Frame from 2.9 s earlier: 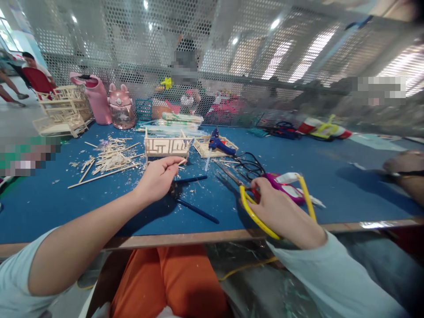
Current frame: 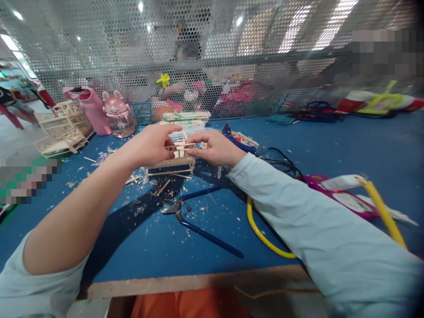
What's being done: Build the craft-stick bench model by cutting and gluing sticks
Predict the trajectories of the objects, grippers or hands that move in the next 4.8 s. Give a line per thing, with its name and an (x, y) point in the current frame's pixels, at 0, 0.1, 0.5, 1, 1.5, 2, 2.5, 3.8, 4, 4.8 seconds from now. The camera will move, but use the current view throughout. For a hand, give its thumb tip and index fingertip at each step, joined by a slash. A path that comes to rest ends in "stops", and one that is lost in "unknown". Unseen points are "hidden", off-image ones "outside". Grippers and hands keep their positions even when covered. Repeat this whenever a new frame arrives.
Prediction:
scissors with yellow and red handles: (252, 216) (252, 216) (252, 216) (252, 216) (252, 216) (252, 207) (262, 212) (218, 204) (218, 205) (215, 206)
short wooden stick piece: (181, 148) (181, 148) (183, 148) (184, 148) (190, 147) (200, 195) (201, 195) (183, 189) (184, 190) (181, 192)
left hand: (174, 154)/(182, 129) (173, 154)/(182, 130) (177, 151)/(184, 127) (178, 150)/(184, 126) (182, 129)/(183, 120) (201, 197)/(204, 206) (201, 197)/(207, 202) (196, 190)/(199, 190) (195, 192)/(197, 192) (196, 198)/(200, 195)
right hand: (185, 151)/(184, 151) (185, 151)/(184, 150) (189, 151)/(184, 143) (189, 150)/(189, 151) (192, 149)/(193, 150) (241, 198)/(248, 190) (269, 223)/(256, 197) (218, 204)/(196, 181) (219, 206)/(197, 183) (217, 206)/(198, 190)

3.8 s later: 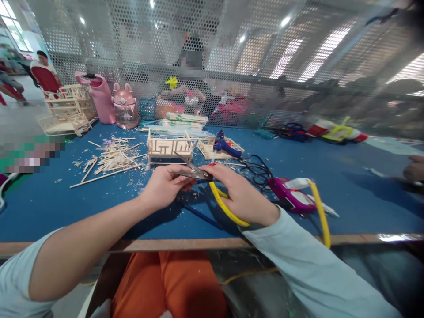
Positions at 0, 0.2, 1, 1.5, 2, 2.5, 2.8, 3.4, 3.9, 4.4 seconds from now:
scissors with yellow and red handles: (213, 185) (213, 185) (209, 188) (215, 183) (256, 204) (239, 198) (235, 199) stops
short wooden stick piece: (185, 174) (186, 175) (184, 177) (188, 174) (187, 165) (193, 175) (191, 169) (208, 139) (202, 144) (202, 144)
left hand: (196, 175)/(198, 176) (195, 177)/(197, 177) (195, 182)/(198, 180) (202, 175)/(197, 177) (184, 168)/(191, 167) (187, 176)/(185, 172) (189, 170)/(183, 169) (184, 161)/(189, 159) (175, 156)/(192, 152) (184, 158)/(190, 160)
right hand: (211, 189)/(196, 169) (212, 191)/(197, 171) (210, 191)/(196, 178) (214, 188)/(202, 170) (248, 205)/(261, 199) (238, 195)/(235, 187) (196, 168)/(190, 172) (209, 141)/(207, 141) (204, 145)/(202, 145) (204, 146)/(203, 147)

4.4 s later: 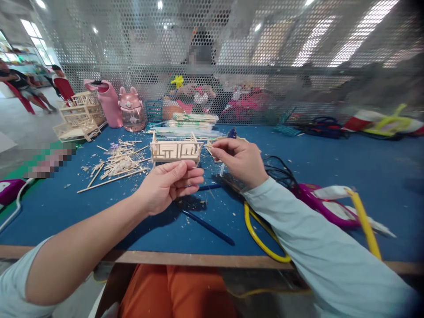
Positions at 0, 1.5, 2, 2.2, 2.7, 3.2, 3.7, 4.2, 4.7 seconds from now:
short wooden stick piece: (209, 148) (182, 190) (199, 150) (192, 146) (190, 146) (195, 144) (192, 146) stops
left hand: (188, 164)/(194, 166) (174, 157)/(194, 148) (171, 123)/(172, 134) (178, 130)/(188, 101) (187, 148)/(197, 118) (186, 148)/(195, 118) (185, 151)/(196, 121) stops
right hand: (210, 149)/(209, 150) (190, 186)/(186, 190) (199, 150)/(198, 151) (194, 146)/(193, 147) (193, 148)/(191, 149) (204, 149)/(197, 143) (193, 149)/(194, 149) stops

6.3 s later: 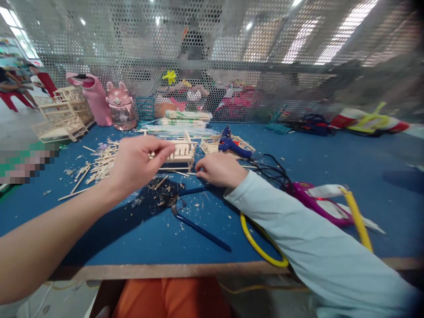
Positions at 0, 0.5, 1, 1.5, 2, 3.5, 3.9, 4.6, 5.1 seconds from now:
short wooden stick piece: (197, 172) (178, 170) (134, 146) (141, 156) (141, 155) hidden hidden (128, 148) (130, 149)
blue hot glue gun: (231, 145) (231, 145) (227, 141) (247, 125) (264, 120) (214, 152) (205, 155) (224, 147) (224, 144)
left hand: (172, 147)/(174, 151) (180, 175)/(185, 164) (135, 144)/(138, 153) (149, 158)/(138, 157) (149, 157)/(137, 155) (191, 180)/(167, 187) (244, 194)/(197, 203) (129, 149)/(127, 160) (135, 152)/(136, 144)
right hand: (199, 173)/(197, 173) (179, 174)/(184, 181) (231, 153)/(226, 141) (238, 134)/(239, 134) (268, 109)/(258, 121) (218, 159)/(217, 128) (213, 160)/(204, 144) (219, 160)/(212, 156) (220, 153)/(222, 158)

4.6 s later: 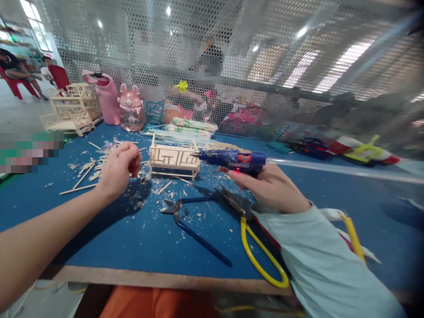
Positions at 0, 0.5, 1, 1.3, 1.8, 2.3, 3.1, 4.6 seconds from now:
short wooden stick piece: (139, 150) (139, 150) (140, 152) (141, 153) (141, 153) (141, 154) (138, 156) (199, 154)
blue hot glue gun: (235, 161) (234, 157) (231, 158) (225, 159) (225, 159) (226, 158) (258, 133) hidden
left hand: (139, 151)/(137, 161) (143, 154)/(145, 146) (146, 156)/(147, 148) (147, 157)/(148, 149) (148, 157)/(149, 150) (148, 157)/(149, 149) (143, 163)/(143, 154) (186, 124)/(186, 126)
right hand: (228, 172)/(220, 167) (229, 165)/(228, 171) (225, 168)/(223, 167) (219, 168)/(216, 164) (219, 168)/(217, 164) (219, 167)/(224, 173) (243, 145)/(244, 138) (203, 155)/(201, 157)

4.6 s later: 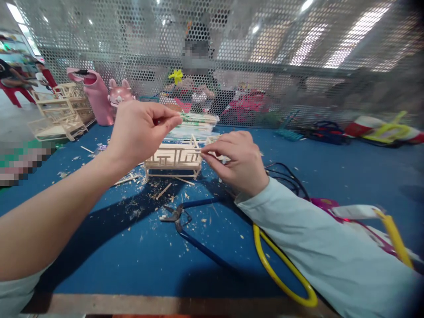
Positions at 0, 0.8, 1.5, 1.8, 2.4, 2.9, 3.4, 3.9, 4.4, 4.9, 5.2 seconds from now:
short wooden stick piece: (198, 152) (190, 154) stops
left hand: (178, 118)/(179, 120) (177, 157)/(192, 127) (179, 153)/(193, 123) (179, 154)/(192, 122) (182, 153)/(192, 117) (182, 153)/(193, 120) (182, 154)/(193, 120) (180, 146)/(187, 117) (184, 152)/(192, 120) (184, 152)/(192, 122) (180, 152)/(191, 120)
right hand: (202, 152)/(201, 154) (198, 155)/(193, 156) (196, 153)/(195, 151) (199, 154)/(195, 152) (198, 157)/(196, 156) (195, 158)/(193, 154) (197, 155)/(195, 155) (200, 156)/(198, 136) (196, 154)/(196, 137) (195, 154)/(197, 134) (195, 154)/(198, 134)

